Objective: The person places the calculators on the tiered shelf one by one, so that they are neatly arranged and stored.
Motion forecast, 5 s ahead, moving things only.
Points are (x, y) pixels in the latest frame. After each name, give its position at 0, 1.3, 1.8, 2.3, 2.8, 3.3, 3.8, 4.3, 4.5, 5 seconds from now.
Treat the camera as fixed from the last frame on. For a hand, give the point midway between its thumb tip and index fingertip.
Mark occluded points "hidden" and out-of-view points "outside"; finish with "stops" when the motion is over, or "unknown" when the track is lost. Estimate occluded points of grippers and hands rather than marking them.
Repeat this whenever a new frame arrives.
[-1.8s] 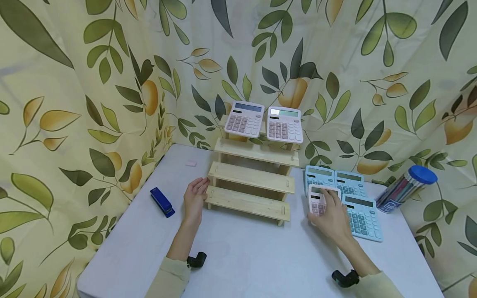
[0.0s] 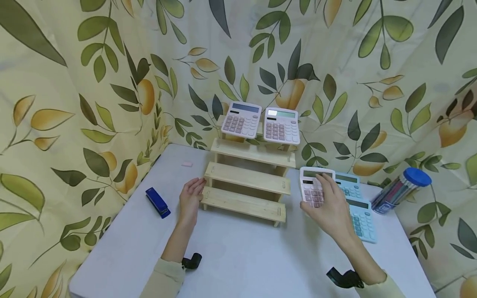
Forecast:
pink calculator: (318, 188) (295, 172) (288, 170) (281, 165) (276, 164) (271, 162) (264, 159) (254, 156) (252, 155) (247, 153)
right hand: (318, 189) (297, 173) (291, 171) (283, 165) (277, 165) (272, 163) (265, 160) (255, 157) (251, 157) (245, 155)

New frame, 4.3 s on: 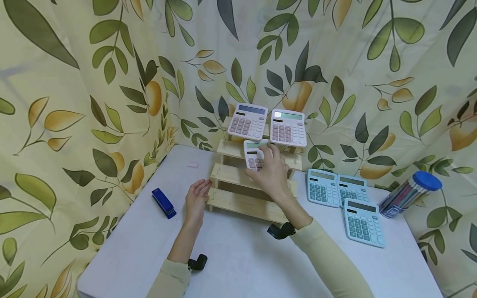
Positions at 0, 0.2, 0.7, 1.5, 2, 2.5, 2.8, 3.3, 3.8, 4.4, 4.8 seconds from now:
pink calculator: (261, 157) (258, 157) (254, 154) (246, 151) (242, 150) stops
right hand: (261, 159) (258, 158) (251, 157) (243, 153) (239, 152) (238, 150) (239, 150) (254, 160) (273, 167) (299, 175) (316, 181)

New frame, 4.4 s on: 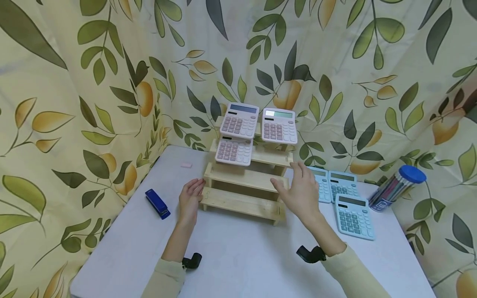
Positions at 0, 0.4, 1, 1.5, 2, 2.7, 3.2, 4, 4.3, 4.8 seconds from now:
light blue calculator: (355, 217) (355, 217) (355, 217) (355, 217) (353, 216) (354, 216) (353, 216) (354, 212) (352, 206) (348, 197)
right hand: (291, 172) (307, 177) (333, 191) (353, 203) (358, 214) (358, 216) (359, 217) (361, 213) (358, 209) (354, 202)

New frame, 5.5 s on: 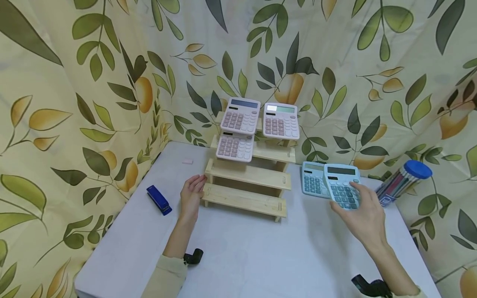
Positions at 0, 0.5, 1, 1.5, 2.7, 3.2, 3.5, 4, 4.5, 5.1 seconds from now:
light blue calculator: (344, 187) (336, 180) (328, 176) (319, 172) (297, 166) (288, 163) (283, 162) (278, 157) (275, 154) (273, 152)
right hand: (351, 192) (343, 186) (337, 182) (328, 179) (304, 172) (294, 171) (289, 170) (283, 163) stops

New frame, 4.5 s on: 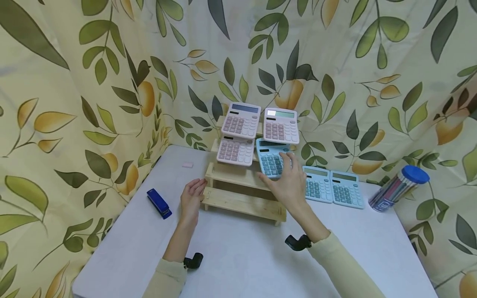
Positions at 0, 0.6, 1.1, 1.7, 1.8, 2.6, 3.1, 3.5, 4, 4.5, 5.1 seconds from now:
right hand: (278, 164) (281, 166) (278, 161) (278, 162) (282, 164) (320, 178) (330, 182) (328, 182) (323, 185) (318, 186) (316, 185)

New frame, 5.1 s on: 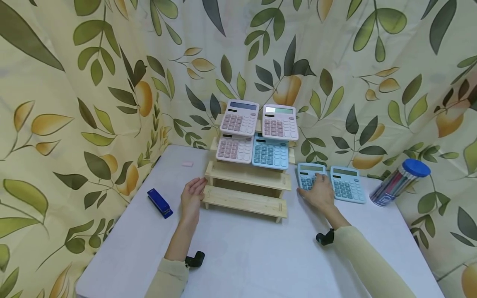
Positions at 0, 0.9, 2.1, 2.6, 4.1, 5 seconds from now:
light blue calculator: (313, 180) (314, 182) (319, 182) (319, 185) (301, 191) (287, 192)
right hand: (316, 182) (320, 182) (329, 181) (329, 186) (313, 193) (299, 193)

